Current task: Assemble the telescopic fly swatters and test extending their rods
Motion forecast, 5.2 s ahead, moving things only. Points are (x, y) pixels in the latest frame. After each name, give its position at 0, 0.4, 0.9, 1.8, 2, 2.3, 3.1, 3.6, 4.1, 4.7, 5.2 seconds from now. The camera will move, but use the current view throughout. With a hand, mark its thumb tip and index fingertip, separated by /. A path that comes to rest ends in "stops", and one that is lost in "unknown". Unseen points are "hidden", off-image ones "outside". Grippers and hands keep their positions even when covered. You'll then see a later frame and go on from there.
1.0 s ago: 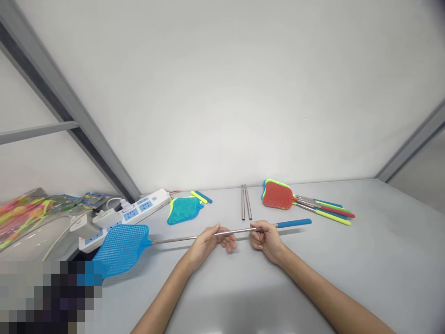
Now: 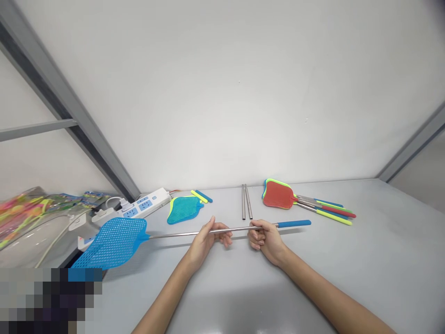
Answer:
blue telescopic fly swatter: (188, 234) (193, 222) (193, 220) (186, 236) stops
left hand: (215, 216)/(231, 235) (211, 216)/(216, 231) (218, 220)/(217, 236) (235, 226)/(231, 250) (235, 227)/(228, 246) (233, 225)/(225, 245) (230, 226)/(219, 245) (228, 225)/(217, 243) (225, 224)/(214, 242) (225, 223)/(218, 246) (227, 223)/(221, 247)
right hand: (253, 221)/(259, 236) (256, 217)/(262, 231) (256, 218)/(259, 233) (240, 230)/(246, 246) (242, 230)/(250, 245) (245, 227)/(253, 242) (245, 226)/(254, 242) (248, 225)/(264, 238) (251, 223)/(267, 236) (249, 222)/(255, 239) (250, 224)/(256, 240)

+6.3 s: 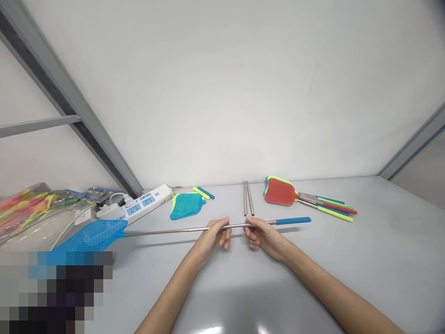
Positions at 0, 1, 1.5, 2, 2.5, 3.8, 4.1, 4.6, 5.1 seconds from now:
blue telescopic fly swatter: (188, 229) (188, 235) (187, 234) (186, 234) (187, 233) (191, 236) (192, 234) (189, 242) (187, 240)
left hand: (229, 217)/(227, 240) (236, 221)/(238, 237) (234, 221)/(237, 237) (233, 220)/(237, 238) (233, 220)/(236, 236) (241, 222)/(244, 240) (240, 223)/(236, 246) (243, 228)/(236, 249) (241, 227)/(231, 246)
right hand: (249, 217)/(249, 234) (252, 219)/(267, 235) (251, 220)/(266, 236) (250, 219)/(266, 236) (251, 220)/(266, 236) (247, 219)/(257, 244) (244, 223)/(255, 246) (248, 227)/(262, 247) (253, 226)/(269, 243)

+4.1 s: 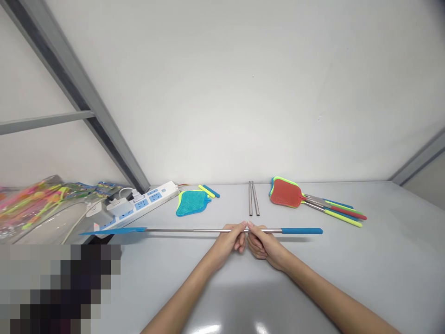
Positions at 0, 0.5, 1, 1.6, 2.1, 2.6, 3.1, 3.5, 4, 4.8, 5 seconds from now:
blue telescopic fly swatter: (198, 231) (195, 239) (193, 237) (193, 235) (193, 233) (193, 232) (193, 233) (191, 232) (189, 230) stops
left hand: (245, 222)/(241, 246) (248, 228)/(241, 249) (247, 226)/(236, 245) (245, 226)/(233, 245) (242, 224)/(228, 243) (241, 224)/(227, 242) (239, 223)/(225, 242) (239, 222)/(224, 240) (235, 221)/(220, 239) (229, 220)/(215, 237) (229, 220)/(215, 237)
right hand: (250, 222)/(261, 247) (254, 227)/(267, 248) (259, 227)/(275, 244) (261, 226)/(277, 243) (263, 224)/(279, 241) (265, 224)/(282, 240) (268, 221)/(284, 237) (271, 221)/(288, 236) (274, 219)/(290, 234) stops

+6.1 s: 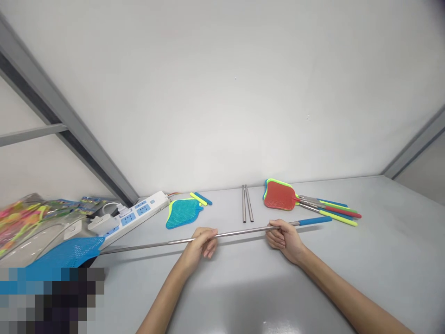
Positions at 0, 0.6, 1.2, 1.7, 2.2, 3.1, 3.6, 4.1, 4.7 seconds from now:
left hand: (218, 230)/(207, 250) (220, 232)/(208, 252) (225, 230)/(212, 252) (231, 230)/(221, 252) (228, 228)/(216, 246) (223, 229)/(209, 247) (229, 229)/(216, 249) (227, 229)/(212, 249) (214, 229)/(198, 248)
right hand: (271, 221)/(285, 239) (270, 223)/(284, 238) (270, 222)/(283, 238) (268, 224)/(281, 242) (273, 221)/(286, 235) (279, 218)/(293, 231) (286, 213)/(302, 229) (288, 215)/(303, 230) (280, 218)/(296, 232)

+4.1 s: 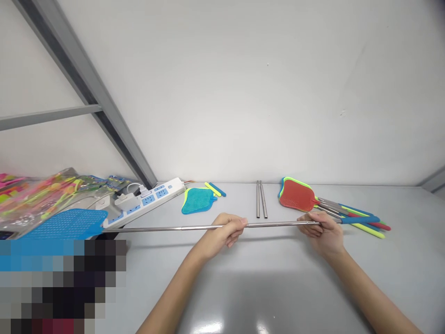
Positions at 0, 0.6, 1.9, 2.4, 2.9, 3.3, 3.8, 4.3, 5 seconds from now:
blue telescopic fly swatter: (191, 228) (187, 222) (199, 244) (201, 246) (201, 248) (199, 243) (196, 242) (195, 240) (194, 238)
left hand: (246, 220)/(230, 237) (232, 218)/(216, 234) (261, 235)/(252, 263) (259, 236)/(257, 268) (259, 237)/(250, 259) (259, 236)/(246, 258) (257, 238)/(243, 259) (255, 237)/(240, 256) (249, 235)/(235, 255)
right hand: (309, 215)/(324, 232) (300, 217)/(316, 233) (277, 237)/(288, 262) (277, 244)/(291, 263) (283, 239)/(297, 253) (293, 240)/(308, 254) (306, 241)/(321, 255) (313, 239)/(328, 253) (320, 235)/(336, 252)

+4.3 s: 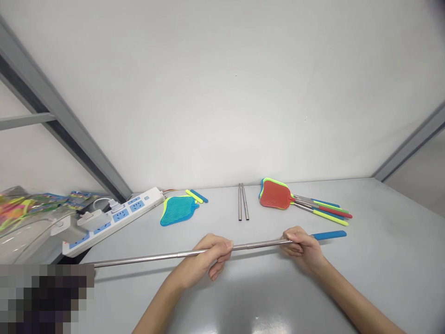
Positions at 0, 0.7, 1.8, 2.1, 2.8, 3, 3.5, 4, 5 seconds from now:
blue telescopic fly swatter: (171, 255) (170, 253) (174, 255) (173, 256) (165, 248) (165, 248) (175, 244) (209, 256) (297, 235)
left hand: (232, 243)/(218, 264) (227, 241)/(213, 264) (232, 240)/(219, 269) (235, 241)/(226, 264) (223, 233)/(217, 243) (223, 232)/(216, 245) (221, 230)/(231, 234) (246, 247)/(253, 244) (211, 228)/(224, 228)
right hand: (288, 236)/(301, 248) (294, 232)/(308, 246) (303, 226)/(313, 246) (305, 225)/(313, 243) (302, 215)/(300, 227) (299, 216)/(302, 235) (313, 212)/(310, 230) (285, 227)/(286, 237) (292, 224)/(288, 229)

